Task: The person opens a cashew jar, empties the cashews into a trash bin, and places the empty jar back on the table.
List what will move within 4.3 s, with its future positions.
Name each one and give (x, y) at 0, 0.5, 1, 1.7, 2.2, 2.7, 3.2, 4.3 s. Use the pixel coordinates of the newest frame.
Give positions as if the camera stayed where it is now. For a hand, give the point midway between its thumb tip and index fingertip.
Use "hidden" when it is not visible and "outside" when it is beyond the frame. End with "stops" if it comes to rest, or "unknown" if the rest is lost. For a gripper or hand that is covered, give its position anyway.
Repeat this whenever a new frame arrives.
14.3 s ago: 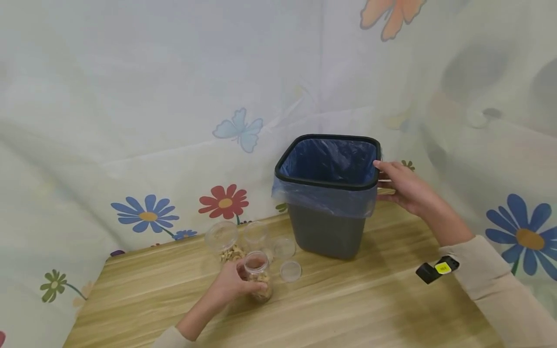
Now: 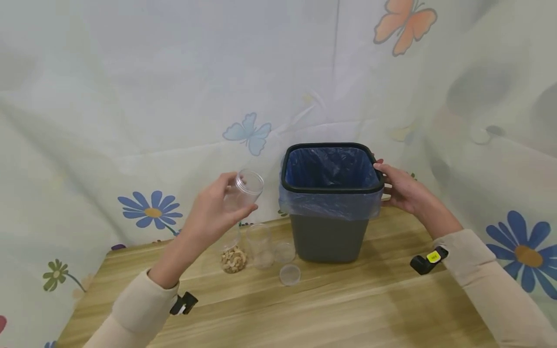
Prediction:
small clear plastic jar: (244, 192) (238, 225) (249, 256) (251, 262) (259, 260) (260, 257) (262, 256) (265, 251)
left hand: (245, 192) (242, 227) (252, 256) (253, 265) (258, 263) (258, 259) (257, 261) (205, 258)
right hand: (362, 168) (361, 168) (363, 167) (360, 168) (361, 166) (360, 167) (361, 167) (347, 190)

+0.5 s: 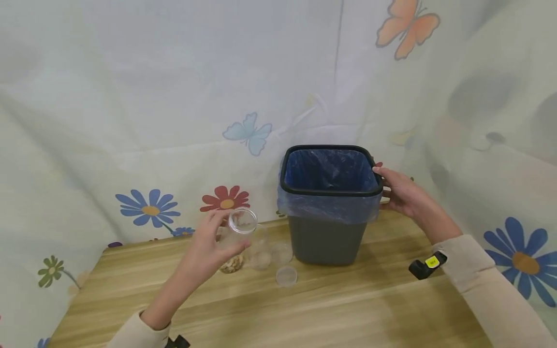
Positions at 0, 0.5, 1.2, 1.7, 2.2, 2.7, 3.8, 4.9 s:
small clear plastic jar: (238, 231) (248, 260) (250, 265) (258, 264) (259, 260) (260, 259) (265, 257) (265, 257)
left hand: (241, 228) (250, 257) (250, 265) (255, 263) (255, 260) (255, 261) (202, 259) (209, 249)
right hand: (360, 171) (362, 170) (359, 171) (360, 169) (360, 169) (361, 170) (347, 194) (255, 246)

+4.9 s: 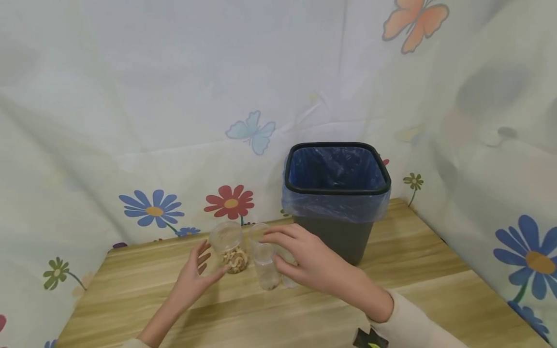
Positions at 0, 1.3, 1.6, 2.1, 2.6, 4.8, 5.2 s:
large clear cashew jar: (231, 249) (230, 255) (227, 259) (222, 276) hidden hidden (220, 284)
large clear jar lid: (225, 236) (223, 239) (218, 242) (210, 255) hidden hidden hidden
left hand: (213, 250) (229, 240) (226, 248) (220, 266) unknown
right hand: (260, 248) (219, 231) (213, 233) (198, 251) (197, 259) (194, 263) (196, 266)

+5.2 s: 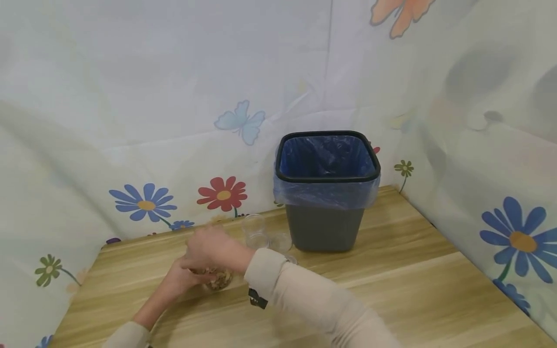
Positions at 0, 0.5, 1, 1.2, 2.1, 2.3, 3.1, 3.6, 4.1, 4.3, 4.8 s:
right hand: (190, 259) (196, 257) (184, 255) (189, 254) (192, 258) (193, 258) (179, 252) (193, 257) (185, 255) (188, 251) (188, 259)

